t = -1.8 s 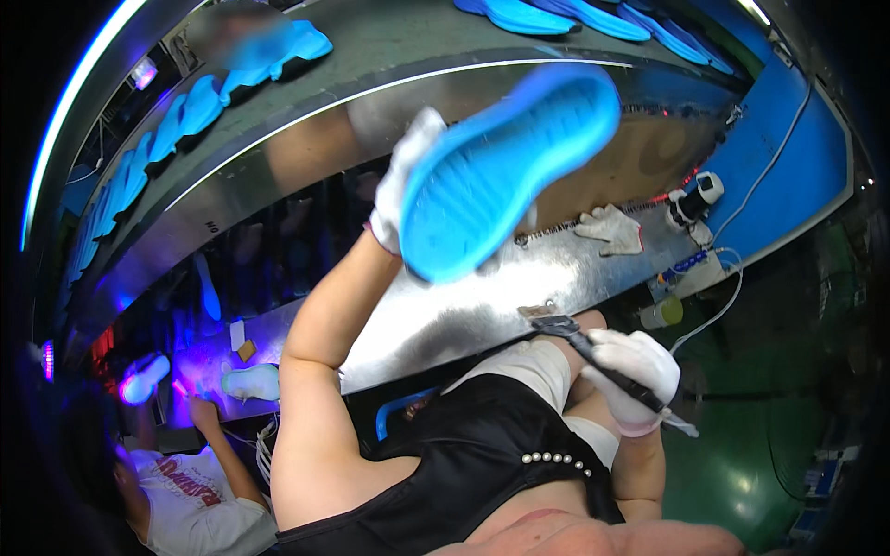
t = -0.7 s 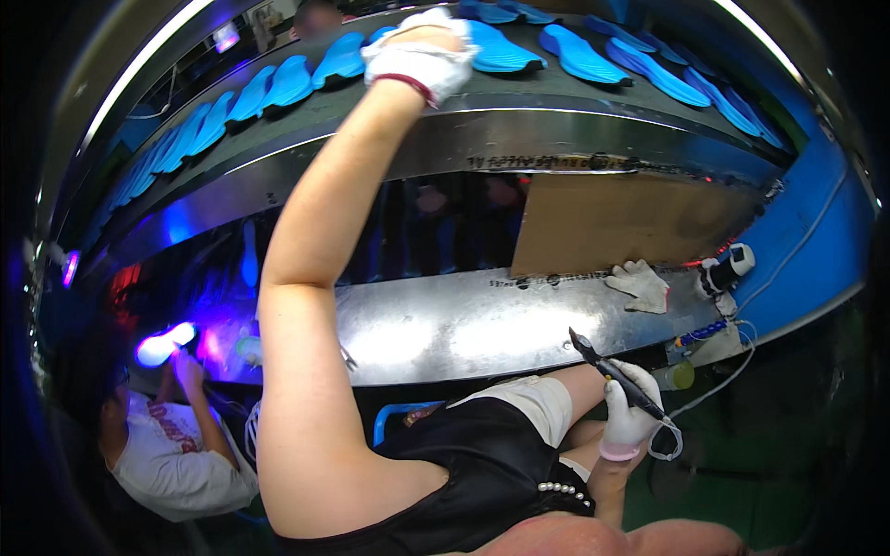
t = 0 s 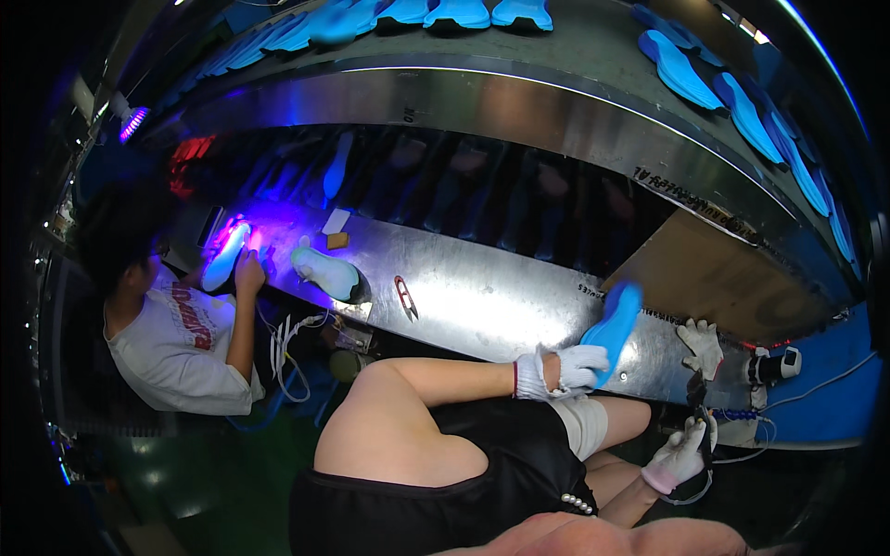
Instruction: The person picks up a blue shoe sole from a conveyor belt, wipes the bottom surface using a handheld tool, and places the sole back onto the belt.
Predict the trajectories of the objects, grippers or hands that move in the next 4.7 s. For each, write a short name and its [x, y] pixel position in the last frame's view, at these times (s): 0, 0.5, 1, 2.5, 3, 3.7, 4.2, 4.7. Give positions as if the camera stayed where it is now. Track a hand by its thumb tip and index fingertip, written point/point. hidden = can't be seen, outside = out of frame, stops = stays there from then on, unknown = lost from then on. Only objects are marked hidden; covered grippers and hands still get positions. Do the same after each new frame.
black brush tool with tube: [698, 410] [653, 370] [606, 380] [636, 318] [640, 375] [535, 298] [592, 292] [587, 319]
blue shoe sole: [609, 334] [567, 318] [582, 326] [647, 268] [646, 326] [500, 204] [516, 202] [315, 16]
left hand: [584, 390]/[597, 378] [545, 299]/[585, 330] [559, 309]/[596, 324] [642, 219]/[652, 224] [658, 294]/[669, 298] [485, 189]/[515, 166] [510, 147]/[525, 198] [443, 12]/outside
right hand: [704, 422]/[710, 415] [659, 370]/[659, 363] [592, 372]/[603, 361] [607, 330]/[612, 311] [620, 376]/[627, 361] [544, 296]/[527, 272] [578, 288]/[578, 268] [569, 340]/[589, 317]

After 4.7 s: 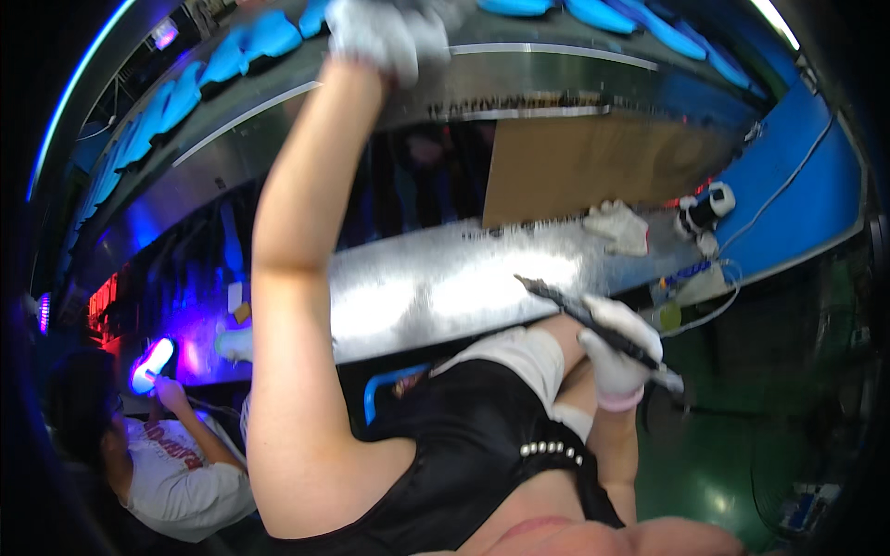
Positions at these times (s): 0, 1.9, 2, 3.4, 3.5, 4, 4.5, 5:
black brush tool with tube: [587, 318] [506, 241] [524, 221] [568, 254] [547, 278] [570, 303] [595, 227] [624, 189]
blue shoe sole: [517, 6] [501, 160] [501, 157] [535, 182] [523, 181] [482, 153] [120, 103] [120, 103]
blue shoe sole: [601, 14] [601, 14] [601, 14] [601, 14] [601, 14] [601, 14] [601, 14] [257, 117]
left hand: [444, 12]/outside [441, 198]/[508, 180] [438, 195]/[507, 175] [481, 121]/[515, 140] [469, 117]/[501, 139] [374, 99]/[475, 117] [217, 33]/[217, 4] [334, 213]/[313, 198]
right hand: [569, 339]/[589, 317] [502, 235]/[505, 215] [516, 213]/[521, 193] [557, 275]/[538, 261] [558, 276]/[540, 262] [573, 295]/[564, 277] [576, 239]/[585, 216] [617, 188]/[620, 179]

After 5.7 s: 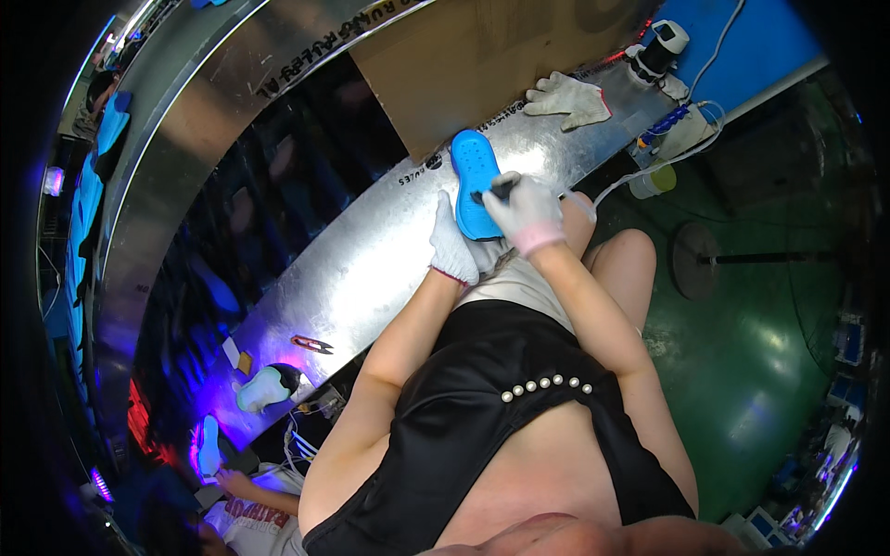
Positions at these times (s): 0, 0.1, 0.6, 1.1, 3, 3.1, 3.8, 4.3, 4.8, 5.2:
black brush tool with tube: [498, 192] [516, 228] [540, 225] [540, 276] [566, 235] [577, 226] [605, 180] [497, 182] [535, 212] [543, 212]
blue shoe sole: [477, 183] [479, 188] [489, 175] [526, 188] [104, 148] stops
blue shoe sole: outside outside outside outside outside outside [449, 180] [482, 175] [498, 164] [489, 156]
left hand: [441, 195]/[499, 188] [446, 195]/[500, 189] [450, 189]/[517, 188] [456, 147]/[522, 167] unknown
right hand: [488, 196]/[502, 192] [501, 228]/[509, 217] [515, 249]/[526, 226] [539, 294]/[524, 277] [553, 252]/[567, 223] [564, 238]/[577, 210] [607, 179]/[606, 169] [488, 184]/[495, 177] [520, 219]/[528, 197] [523, 229]/[530, 207]

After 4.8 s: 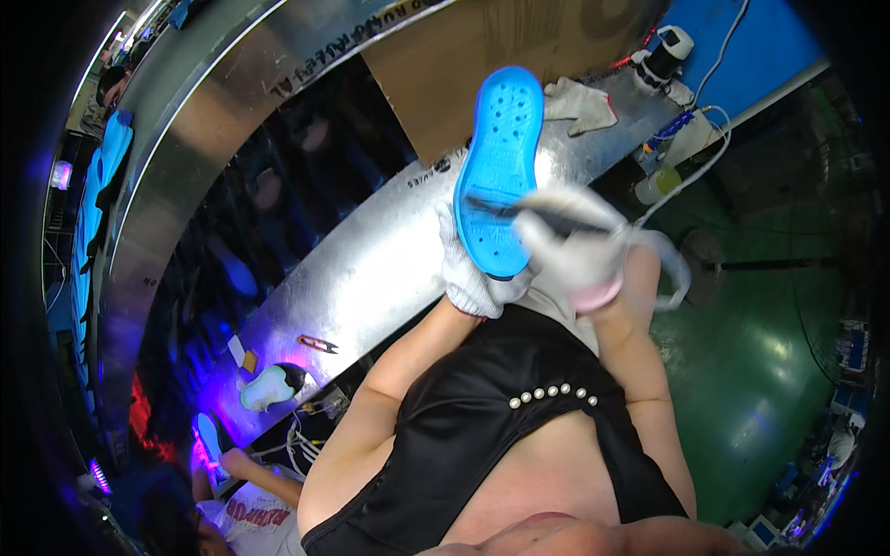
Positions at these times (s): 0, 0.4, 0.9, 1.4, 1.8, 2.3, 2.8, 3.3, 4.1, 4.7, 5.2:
black brush tool with tube: [535, 217] [543, 216] [520, 269] [543, 272] [552, 297] [579, 285] [596, 213] [614, 189] [501, 221] [514, 263] [531, 247]
blue shoe sole: [499, 170] [491, 161] [538, 192] [529, 201] [515, 190] [453, 141] [102, 166] [102, 166] [102, 166] hidden hidden
blue shoe sole: outside outside outside outside outside outside outside [243, 141] [481, 192] [495, 172] [506, 172]
left hand: [426, 210]/[501, 185] [410, 201]/[494, 176] [442, 153]/[506, 161] [457, 155]/[497, 166] [438, 142]/[473, 158] [315, 136]/[423, 126] [171, 124]/[161, 83] [320, 239]/[303, 221] [447, 201]/[498, 190] [459, 199]/[514, 191] [437, 162]/[497, 159]
right hand: [521, 224]/[528, 201] [524, 234]/[531, 211] [516, 283]/[509, 264] [545, 288]/[527, 269] [565, 299]/[539, 280] [577, 296]/[572, 273] [597, 218]/[599, 198] [605, 192]/[614, 179] [489, 222]/[499, 209] [504, 261]/[508, 249] [532, 259]/[532, 246]

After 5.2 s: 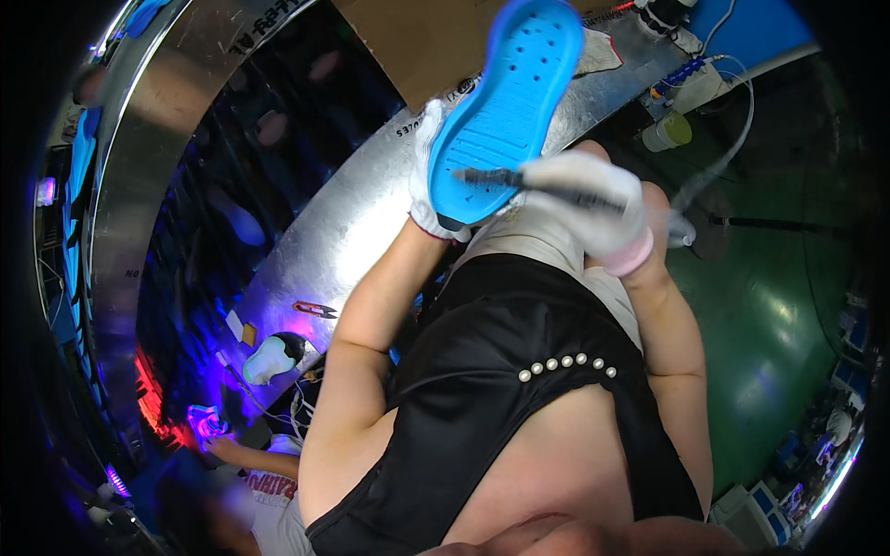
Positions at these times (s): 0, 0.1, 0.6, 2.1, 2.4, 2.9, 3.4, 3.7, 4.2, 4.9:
black brush tool with tube: [535, 185] [536, 244] [542, 237] [608, 205] [572, 180] [606, 146] [585, 139] [528, 121] [509, 188] [548, 162]
blue shoe sole: [505, 111] [518, 125] [523, 148] [226, 83] [149, 97] hidden hidden hidden hidden hidden
blue shoe sole: hidden hidden hidden hidden hidden hidden [488, 169] [497, 130] [498, 115] [500, 101]
left hand: [428, 102]/[494, 97] [445, 97]/[524, 109] [487, 99]/[526, 120] [164, 134]/[321, 35] unknown
right hand: [537, 199]/[537, 184] [547, 244]/[532, 231] [542, 245]/[530, 227] [595, 226]/[618, 199] [560, 192]/[568, 163] [598, 152]/[602, 130] [584, 137]/[583, 131] [514, 124]/[525, 123] [506, 175]/[511, 158] [531, 182]/[532, 166]

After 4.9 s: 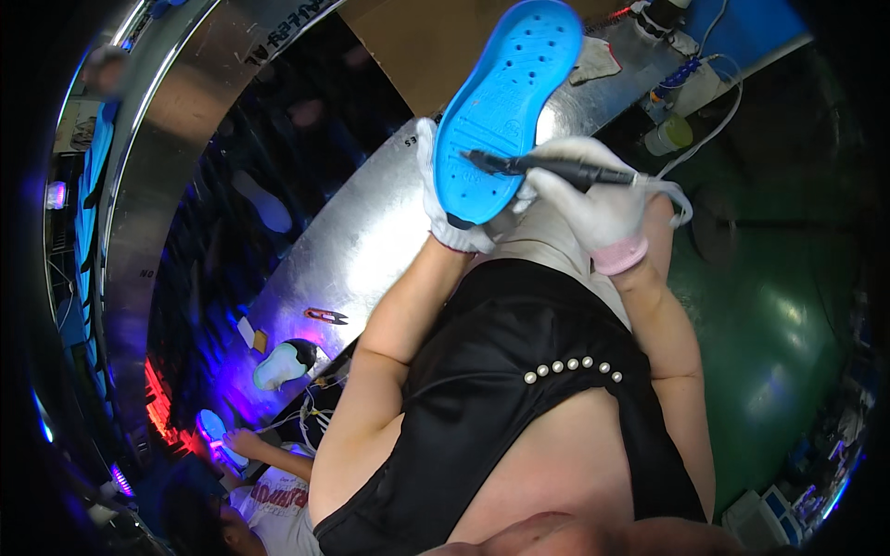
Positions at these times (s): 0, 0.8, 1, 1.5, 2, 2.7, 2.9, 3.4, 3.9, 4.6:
black brush tool with tube: [549, 168] [552, 211] [567, 218] [587, 205] [584, 209] [531, 145] [510, 141] [491, 158] [495, 162] [494, 153]
blue shoe sole: [503, 111] [542, 143] [536, 140] [510, 125] [495, 106] [149, 50] stops
left hand: [412, 128]/[502, 110] [471, 94]/[510, 111] [462, 91]/[494, 108] [411, 75]/[470, 100] [367, 66]/[450, 88] [77, 136]/[108, 71] unknown
right hand: [534, 188]/[534, 173] [553, 225]/[535, 205] [565, 237]/[542, 217] [582, 227]/[570, 210] [570, 227]/[562, 206] [522, 158]/[520, 139] [508, 149]/[506, 138] [487, 161]/[486, 156] [490, 167]/[489, 165] [492, 157]/[490, 153]

